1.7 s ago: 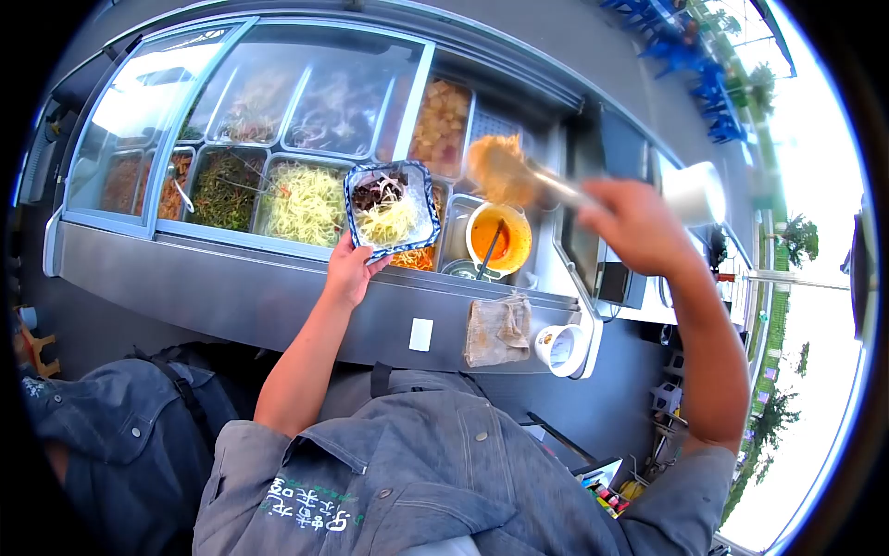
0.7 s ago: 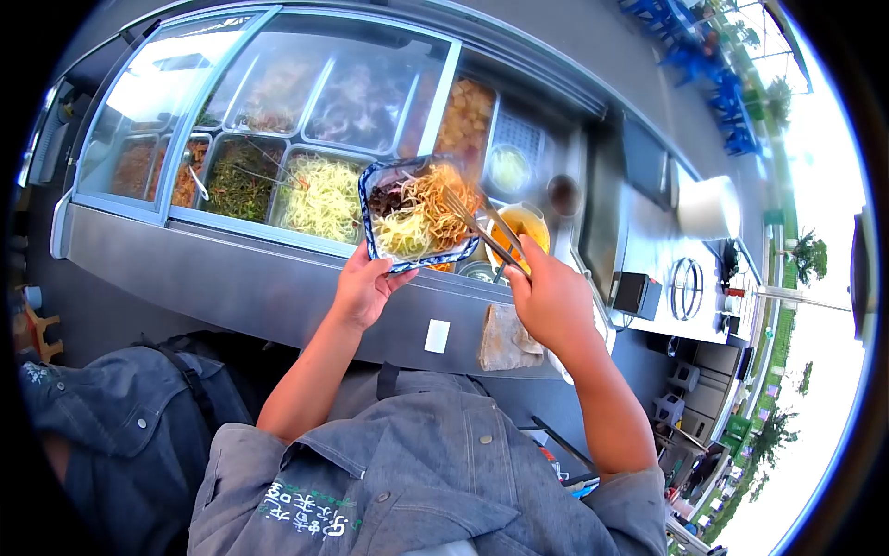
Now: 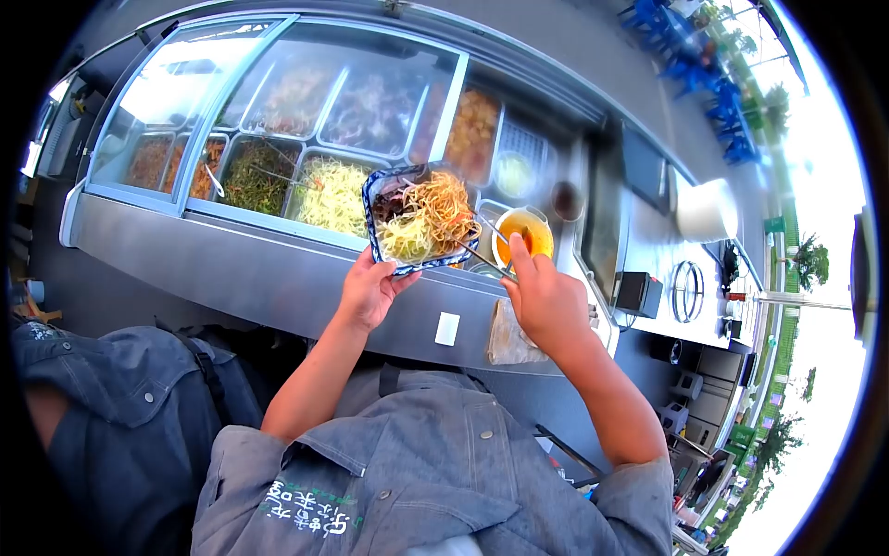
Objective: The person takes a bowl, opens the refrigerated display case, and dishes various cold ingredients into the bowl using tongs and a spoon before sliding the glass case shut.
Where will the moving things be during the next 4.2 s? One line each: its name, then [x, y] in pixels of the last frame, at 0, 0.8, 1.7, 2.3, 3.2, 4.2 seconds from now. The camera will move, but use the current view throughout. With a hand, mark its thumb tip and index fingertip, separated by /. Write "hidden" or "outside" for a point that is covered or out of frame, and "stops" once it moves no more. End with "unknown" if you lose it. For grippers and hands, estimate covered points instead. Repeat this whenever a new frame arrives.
blue-and-white square bowl: [421, 218] [423, 221] [419, 217] [418, 213] [463, 210] [427, 187]
metal tongs: [488, 246] [498, 253] [491, 227] [487, 236] [546, 212] [522, 213]
portion of shredded tofu and carrot: [444, 206] [447, 207] [440, 205] [438, 207] [482, 207] [448, 186]
left hand: [393, 264]/[397, 240] [395, 270]/[397, 246] [398, 268]/[396, 241] [396, 268]/[396, 245] [425, 242]/[429, 224] [380, 213]/[392, 196]
right hand: [506, 285]/[516, 238] [517, 292]/[528, 250] [512, 285]/[520, 257] [510, 285]/[521, 253] [540, 247]/[538, 245] [544, 251]/[551, 228]

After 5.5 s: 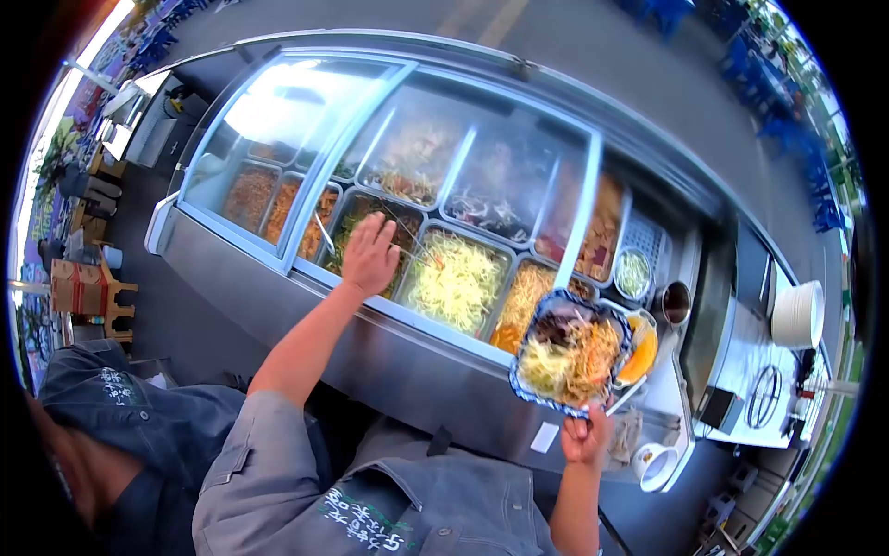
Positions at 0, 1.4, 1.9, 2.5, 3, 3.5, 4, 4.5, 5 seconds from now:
blue-and-white square bowl: [569, 354] [587, 377] [565, 363] [467, 333] [318, 271] [327, 254] [337, 256] [325, 263] [320, 273]
metal tongs: [621, 399] [651, 405] [634, 413] [555, 333] [419, 258] [541, 249] [550, 244] [522, 231] [522, 231]
metal tongs: [403, 243] [403, 243] [403, 243] [403, 243] [403, 243] [403, 243] [403, 243] [403, 243] [421, 242]
sliding glass panel: [451, 208] [569, 233] [639, 282] stops
portion of shredded tofu and carrot: [594, 356] [615, 379] [595, 366] [494, 330] [334, 258] [336, 240] [346, 242] [333, 249] [326, 258]
left hand: [391, 245]/[382, 216] [468, 276]/[433, 258] [544, 323]/[549, 329] [422, 265]/[440, 280] [278, 247]/[303, 244] [281, 248]/[301, 237] [295, 251]/[313, 243] [282, 257]/[299, 251] [283, 273]/[297, 266]
right hand: [596, 415]/[608, 400] [604, 438]/[607, 418] [597, 422]/[608, 395] [507, 383]/[518, 360] [415, 292]/[411, 295] [534, 268]/[551, 269] [543, 263]/[547, 268] [457, 256]/[467, 238] [436, 263]/[447, 255]

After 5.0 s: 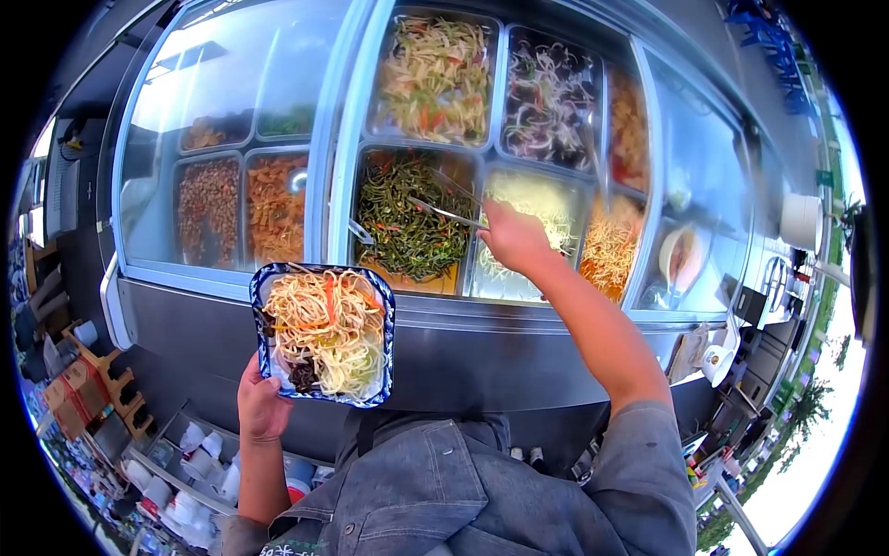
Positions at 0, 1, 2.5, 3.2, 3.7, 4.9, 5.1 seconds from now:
metal tongs: [447, 203] [420, 222] [378, 86] [336, 107] [389, 106] [352, 120] [350, 120]
portion of shredded tofu and carrot: [320, 306] [314, 315] [334, 309] [339, 311] [335, 311] [336, 311] [335, 302]
left hand: [277, 380]/[282, 338] [263, 398]/[271, 352] [275, 389]/[282, 343] [276, 392]/[282, 343] [273, 390]/[280, 342] [277, 393]/[284, 344] [286, 384]/[289, 337]
right hand: [481, 231]/[491, 211] [474, 249]/[489, 227] [432, 110]/[442, 91] [381, 124]/[385, 107] [442, 140]/[468, 125] [399, 150]/[411, 125] [408, 154]/[420, 138]

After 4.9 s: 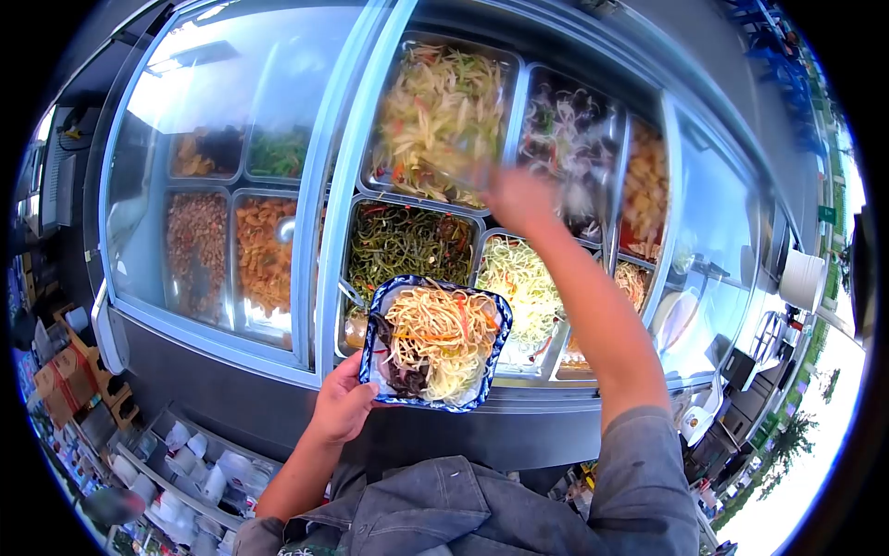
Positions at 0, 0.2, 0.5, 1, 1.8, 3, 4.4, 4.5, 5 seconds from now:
blue-and-white square bowl: [435, 343] [436, 336] [436, 273] [461, 234] [465, 231] [456, 241] [451, 249] [453, 246] [454, 241]
metal tongs: [469, 174] [469, 171] [499, 165] [529, 229] [517, 280] [526, 330] [552, 327] [556, 327] [537, 305]
portion of shredded tofu and carrot: [439, 320] [439, 313] [438, 249] [450, 214] [456, 203] [441, 210] [440, 214] [444, 212] [450, 204]
portion of celery and pepper salad: hidden [435, 144] [454, 132] [476, 199] [484, 245] [475, 250] [465, 259] [467, 256] [466, 249]
left hand: [377, 388]/[384, 346] [384, 381]/[388, 341] [394, 314]/[396, 283] [411, 273]/[420, 242] [421, 280]/[425, 246] [404, 287]/[412, 250] [402, 294]/[409, 258] [403, 294]/[409, 259] [405, 301]/[411, 266]
right hand: [484, 199]/[493, 180] [491, 203]/[499, 192] [522, 188]/[525, 179] [578, 280]/[579, 242] [535, 337]/[561, 299] [596, 357]/[581, 326] [585, 365]/[591, 325] [575, 364]/[583, 327] [561, 352]/[578, 319]

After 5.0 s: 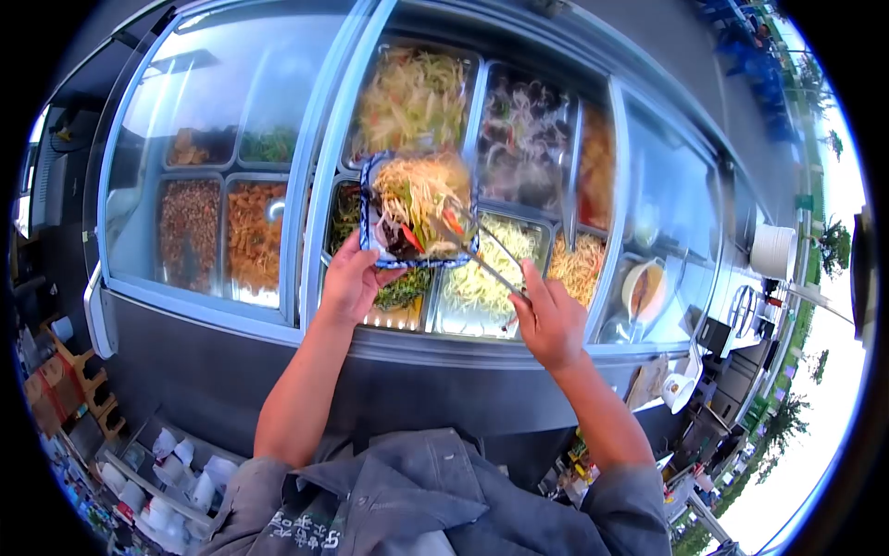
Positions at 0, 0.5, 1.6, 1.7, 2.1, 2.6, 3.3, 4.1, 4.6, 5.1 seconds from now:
blue-and-white square bowl: [418, 208] [407, 247] [372, 322] [362, 328] [334, 361] [320, 370] [210, 379] [166, 348] [176, 349] [176, 349]
metal tongs: [489, 254] [488, 142] [447, 180] [441, 178] [408, 168] [404, 167] [471, 175] [498, 216] [508, 232] [441, 213]
sliding glass panel: [208, 161] [208, 161] [208, 161] [208, 161] [208, 161] [208, 161] [208, 161] [208, 161] [208, 161] [269, 169]
portion of shredded tofu and carrot: [414, 178] [391, 220] [354, 288] [343, 293] [309, 329] [303, 336] hidden hidden hidden hidden
portion of celery and pepper salad: [428, 215] [421, 252] [382, 325] [372, 332] [342, 369] [333, 378] [218, 385] [171, 352] [179, 353] [179, 353]
left hand: [376, 261]/[382, 232] [363, 298]/[365, 265] [324, 376]/[326, 341] [321, 381]/[322, 346] [304, 420]/[300, 382] [285, 427]/[284, 388] [204, 410]/[203, 381] [154, 378]/[153, 360] [128, 240]/[121, 235] [134, 217]/[123, 218]
right hand: [516, 298]/[525, 262] [500, 192]/[514, 161] [441, 198]/[464, 191] [440, 203]/[468, 188] [381, 191]/[401, 174] [389, 186]/[403, 184] [480, 210]/[487, 216] [494, 240]/[491, 256] [494, 242]/[491, 256] [442, 220]/[408, 221]

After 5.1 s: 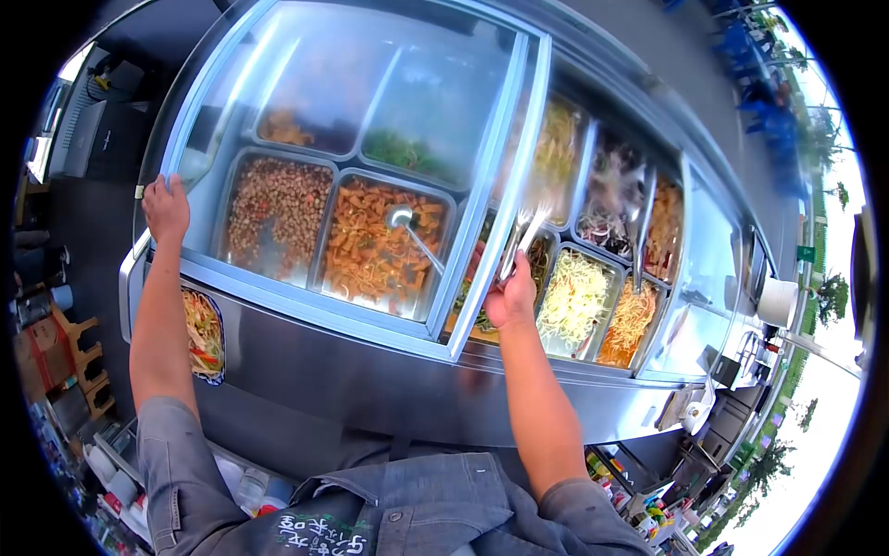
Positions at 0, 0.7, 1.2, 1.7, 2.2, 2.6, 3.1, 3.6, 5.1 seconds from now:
blue-and-white square bowl: [199, 334] [199, 334] [199, 334] [199, 334] [199, 334] [201, 336] [221, 331] [204, 303] [214, 300]
metal tongs: [521, 239] [529, 243] [623, 275] [696, 357] [647, 366] [576, 362] [345, 348] [332, 322] [344, 303]
sliding glass panel: [358, 160] [388, 170] [416, 154] [558, 201] [558, 231] [581, 233] stops
sliding glass panel: [342, 157] [366, 167] [414, 151] [549, 197] [546, 228] [570, 228] stops
portion of celery and pepper salad: [201, 338] [201, 338] [201, 338] [201, 338] [201, 338] [207, 337] [228, 335] [206, 306] [222, 304]
left hand: [174, 177]/[159, 175] [180, 172]/[165, 176] [224, 179]/[209, 181] [398, 246]/[368, 233] [449, 272]/[445, 273] [155, 368]/[158, 358] [171, 296]/[181, 289] [159, 288]/[162, 281] [155, 306]/[172, 283]
right hand: [521, 246]/[487, 241] [533, 245]/[525, 256] [604, 290]/[601, 295] [684, 394]/[670, 370] [653, 399]/[643, 380] [582, 404]/[550, 372] [346, 393]/[332, 363] [308, 362]/[302, 362] [333, 346]/[327, 346]

